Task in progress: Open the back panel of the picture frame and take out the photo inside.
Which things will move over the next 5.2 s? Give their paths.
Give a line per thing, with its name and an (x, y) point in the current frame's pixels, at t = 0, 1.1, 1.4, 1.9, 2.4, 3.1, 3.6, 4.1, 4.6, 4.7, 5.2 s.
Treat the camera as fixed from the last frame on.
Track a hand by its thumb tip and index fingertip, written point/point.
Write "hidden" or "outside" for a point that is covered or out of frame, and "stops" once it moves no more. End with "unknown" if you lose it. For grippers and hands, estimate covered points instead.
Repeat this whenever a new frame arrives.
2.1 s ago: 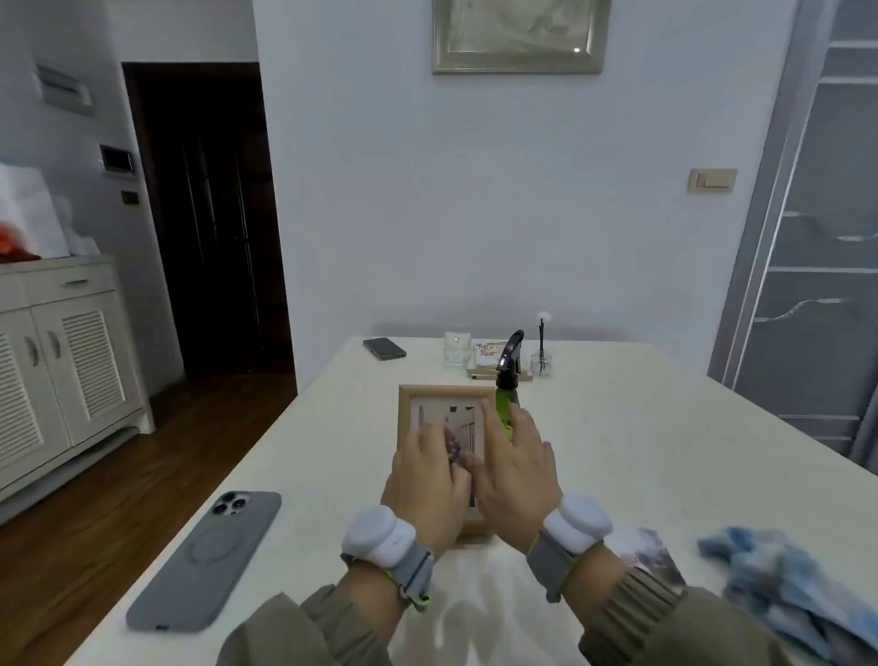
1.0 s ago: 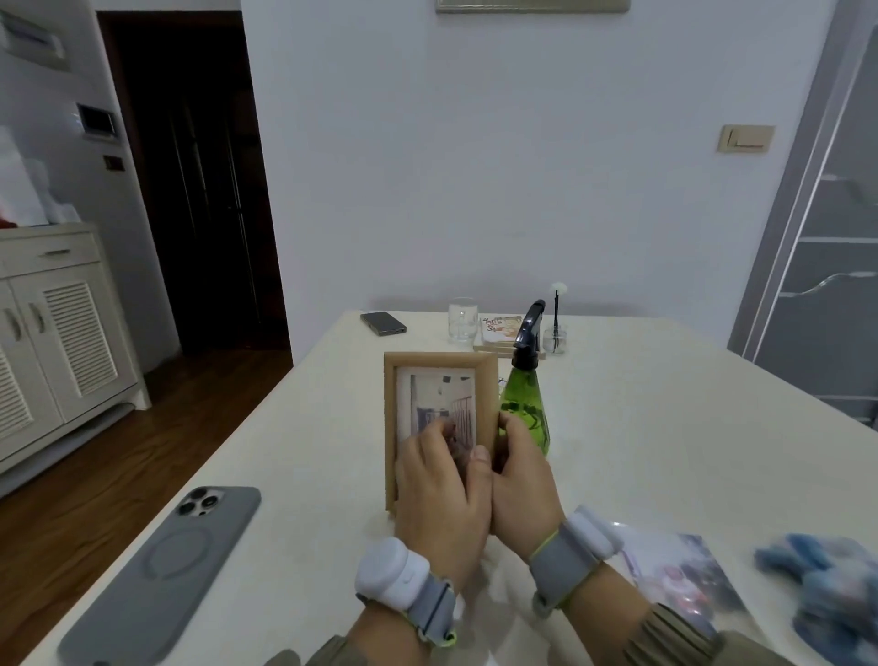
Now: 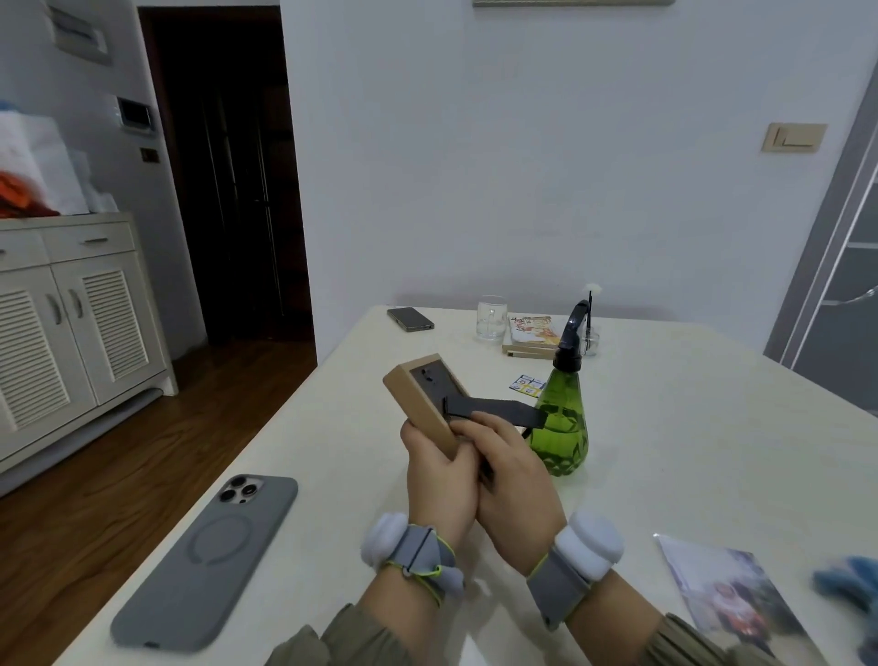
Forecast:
wooden picture frame: (434, 409) (438, 440) (437, 443) (414, 440) (428, 438) (422, 440) (385, 427) (372, 419) (423, 431) (437, 436) (491, 394)
frame back panel: (447, 402) (445, 432) (448, 429) (437, 416) (460, 395) (447, 420) (492, 398) (491, 440) (443, 441) stops
photo of an indoor scene: hidden hidden hidden hidden (431, 428) (412, 423) (388, 420) (379, 411) (427, 422) (441, 427) hidden
left hand: (469, 436)/(440, 409) (412, 409)/(417, 414) (408, 411)/(415, 418) (410, 419)/(404, 423) (416, 420)/(399, 424) (428, 417)/(405, 421) (382, 429)/(340, 425) (371, 426)/(330, 419) (414, 422)/(383, 422) (435, 419)/(401, 419) (522, 463)/(496, 401)
right hand: (469, 470)/(450, 428) (486, 451)/(477, 430) (495, 440)/(484, 424) (449, 480)/(460, 423) (520, 444)/(492, 393) (473, 466)/(474, 395) (533, 431)/(515, 411) (509, 452)/(499, 438) (480, 441)/(482, 411) (464, 456)/(467, 410) (487, 422)/(467, 409)

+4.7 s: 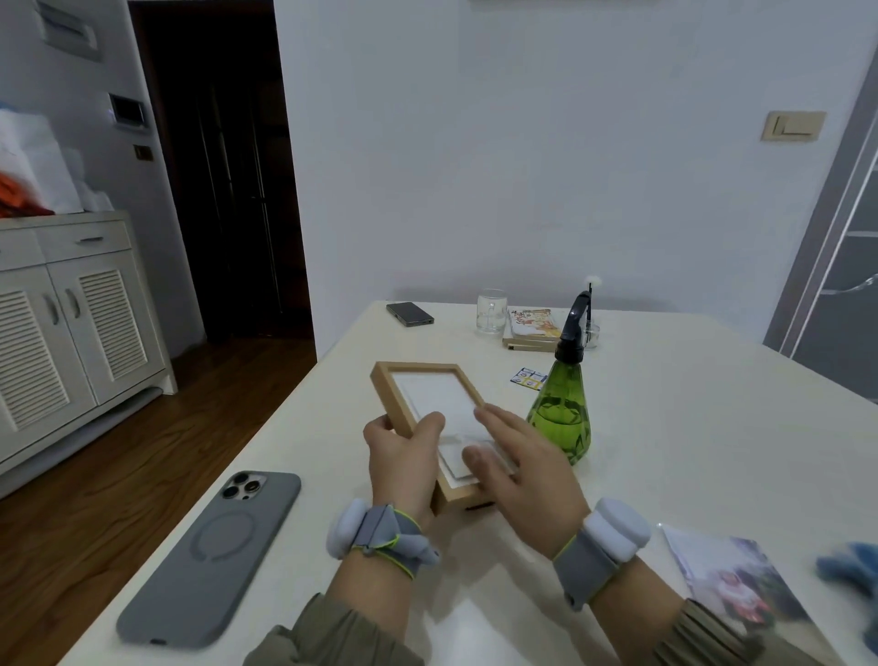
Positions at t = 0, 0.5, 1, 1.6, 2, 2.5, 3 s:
wooden picture frame: (439, 430) (493, 387) (505, 397) (473, 407) (410, 404) stops
photo of an indoor scene: (443, 420) hidden hidden (505, 421) (488, 426) (481, 473) (474, 472)
left hand: (437, 412)/(403, 413) (526, 454)/(498, 394) (504, 476)/(513, 382) (483, 439)/(470, 402) (409, 418)/(385, 397) (399, 414)/(370, 395) (403, 414)/(377, 397)
right hand: (467, 449)/(469, 403) (490, 415)/(469, 402) (508, 412)/(484, 391) (510, 415)/(500, 391) (516, 433)/(506, 406) (523, 461)/(512, 438) (474, 508)/(484, 503)

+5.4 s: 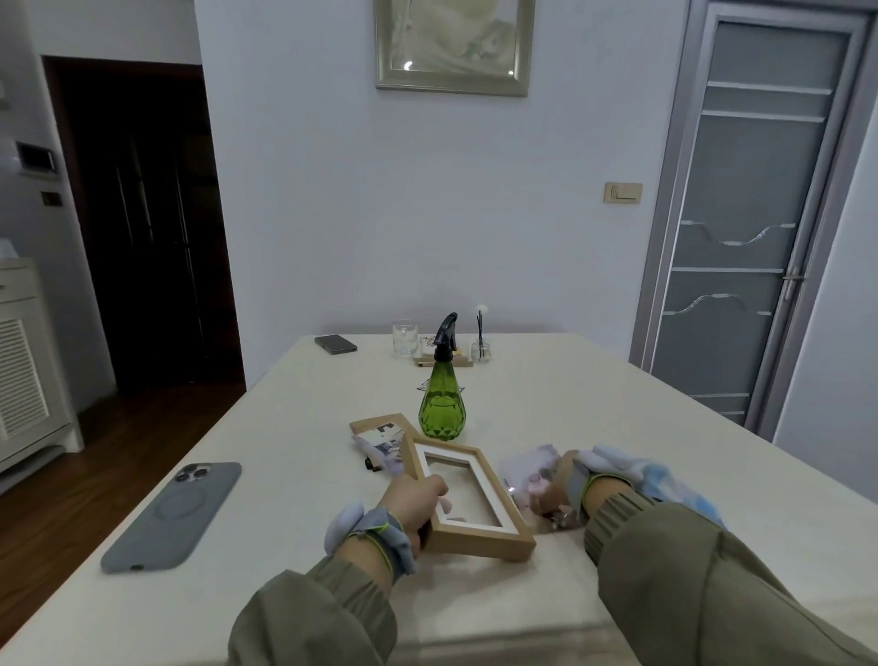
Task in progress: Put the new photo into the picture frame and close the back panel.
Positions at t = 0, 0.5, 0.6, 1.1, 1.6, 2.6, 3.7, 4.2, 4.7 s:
wooden picture frame: (462, 494) (446, 485) (446, 485) (442, 487) (441, 487) (381, 461) (387, 457) (457, 474) (414, 468)
photo of an indoor scene: (384, 446) (384, 446) (384, 446) (384, 446) (384, 446) hidden (416, 428) (468, 474) (519, 520)
photo of a child in pink: (535, 485) (485, 444) (482, 451) (441, 466) (435, 462) (380, 455) (387, 453) (457, 468) (414, 462)
left hand: (443, 491)/(431, 480) (428, 484)/(418, 473) (426, 483)/(421, 474) (439, 454)/(416, 456) (442, 480)/(420, 459) (369, 462)/(362, 462) (368, 457)/(364, 459) (444, 475)/(433, 472) (402, 467)/(388, 466)
right hand: (536, 504)/(551, 499) (503, 426)/(500, 434) (498, 434)/(495, 442) (436, 437)/(459, 468) (448, 463)/(448, 475) (402, 434)/(402, 445) (449, 432)/(449, 437) unknown

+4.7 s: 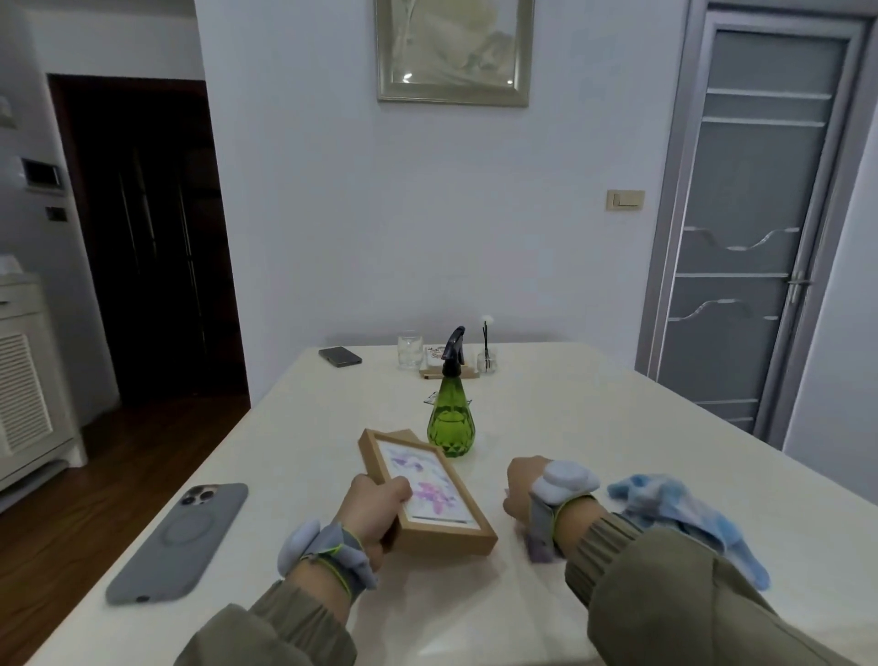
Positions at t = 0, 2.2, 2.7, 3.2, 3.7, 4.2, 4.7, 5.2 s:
wooden picture frame: (427, 490) (330, 458) (343, 454) (349, 461) (345, 458) (358, 445) (376, 440) (369, 438)
frame back panel: (403, 435) (372, 425) (353, 401) (350, 409) (334, 413) (356, 417) (373, 418) (367, 414)
photo of a child in pink: (427, 483) (331, 453) (343, 449) (349, 454) hidden hidden hidden hidden
left hand: (414, 489)/(400, 488) (322, 455)/(302, 457) (337, 450)/(314, 454) (339, 457)/(318, 460) (340, 434)/(320, 451) (359, 436)/(340, 425) (377, 443)/(354, 417) (376, 430)/(358, 415)
right hand: (515, 488)/(523, 480) (410, 437)/(418, 437) (394, 407)/(404, 422) (381, 419)/(392, 429) (346, 430)/(361, 458) (367, 426)/(351, 418) (378, 424)/(362, 396) (358, 410)/(361, 407)

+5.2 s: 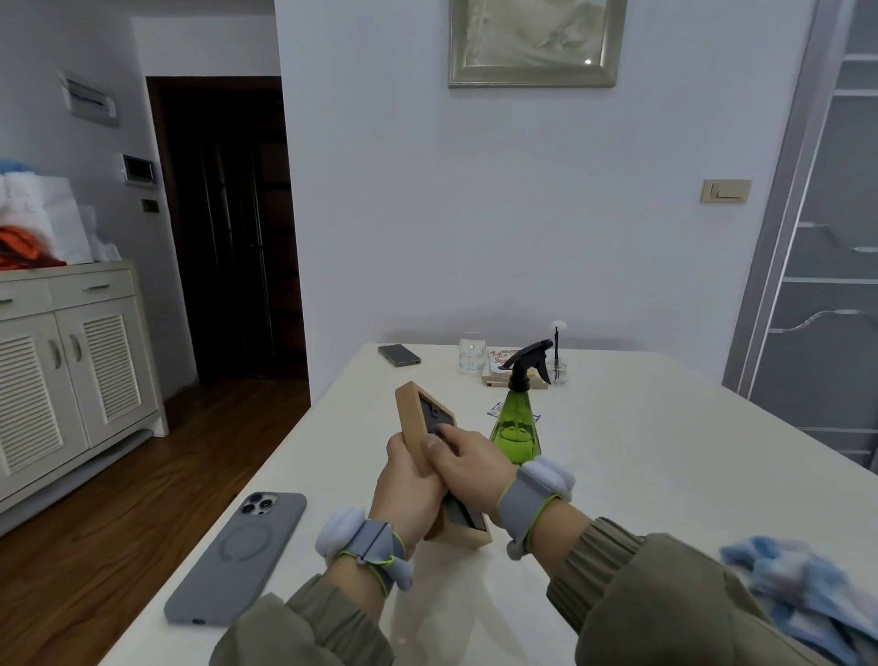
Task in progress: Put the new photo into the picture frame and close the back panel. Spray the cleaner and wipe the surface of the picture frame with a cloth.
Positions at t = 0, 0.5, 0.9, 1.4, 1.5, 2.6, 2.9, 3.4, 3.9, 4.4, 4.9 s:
wooden picture frame: (436, 464) (459, 454) (473, 455) (465, 448) (466, 451) (465, 450) (464, 456) (469, 449) (462, 452) (455, 446) (443, 458)
green spray bottle: (517, 413) (517, 413) (517, 413) (517, 413) (517, 413) (517, 413) (517, 413) (517, 413) (517, 413) (517, 428) (539, 488)
left hand: (444, 456)/(425, 437) (460, 453)/(467, 429) (429, 450)/(418, 449) (427, 432)/(441, 454) (404, 427)/(450, 455) (381, 438)/(416, 465) (405, 422)/(459, 452) (434, 431)/(447, 443) (419, 431)/(424, 435) (412, 424)/(416, 429) (402, 436)/(408, 453)
right hand: (426, 434)/(427, 426) (450, 431)/(457, 437) (499, 448)/(490, 443) (487, 433)/(483, 448) (490, 436)/(486, 452) (487, 433)/(480, 451) (487, 440)/(485, 455) (491, 428)/(487, 450) (498, 391)/(558, 365) (509, 400)/(520, 376) (494, 446)/(483, 432)

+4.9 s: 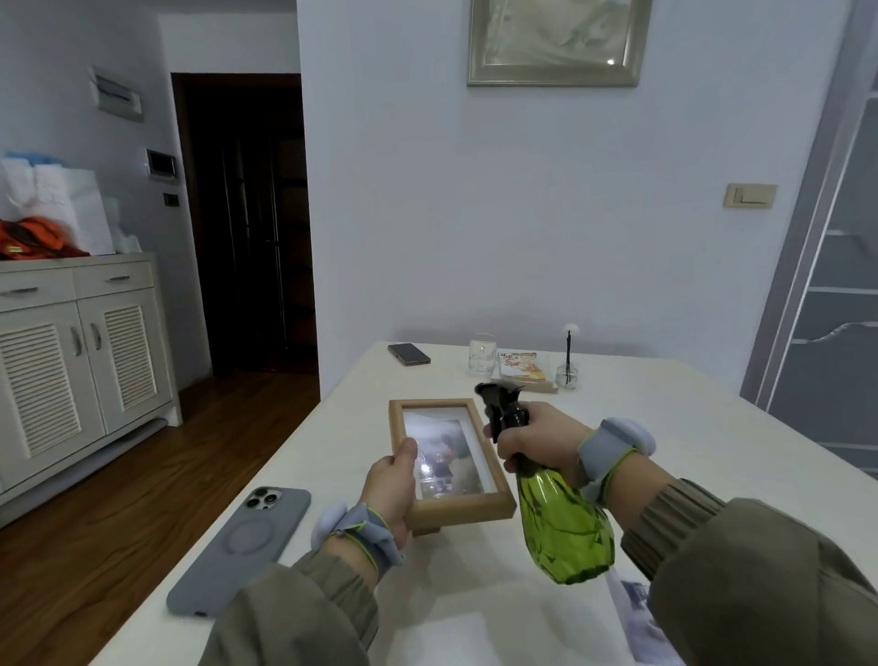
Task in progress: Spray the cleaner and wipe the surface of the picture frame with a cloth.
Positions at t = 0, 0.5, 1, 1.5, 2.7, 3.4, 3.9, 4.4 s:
wooden picture frame: (449, 460) (443, 462) (430, 460) (452, 466) (489, 499) (643, 583) (682, 592) (665, 588)
photo of a child in pink: (447, 456) (439, 458) (428, 454) (449, 461) (485, 493) (635, 574) (674, 583) (657, 578)
green spray bottle: (546, 497) (551, 543) (564, 550) (556, 522) (546, 445) (550, 458) stops
blue and white cloth: (822, 603) (822, 603) (822, 603) (822, 603) (822, 603) (792, 606) (773, 608) (748, 558)
left hand: (409, 437)/(414, 454) (405, 437)/(409, 459) (390, 438)/(398, 461) (409, 436)/(419, 470) (442, 469)/(447, 493) (581, 526)/(578, 556) (629, 534)/(625, 568) (618, 531)/(613, 565)
right hand: (502, 451)/(490, 436) (482, 492)/(463, 473) (489, 494)/(474, 480) (502, 469)/(491, 456) (521, 425)/(540, 438) (676, 490)/(677, 485) (774, 628)/(763, 593) (761, 516)/(726, 502)

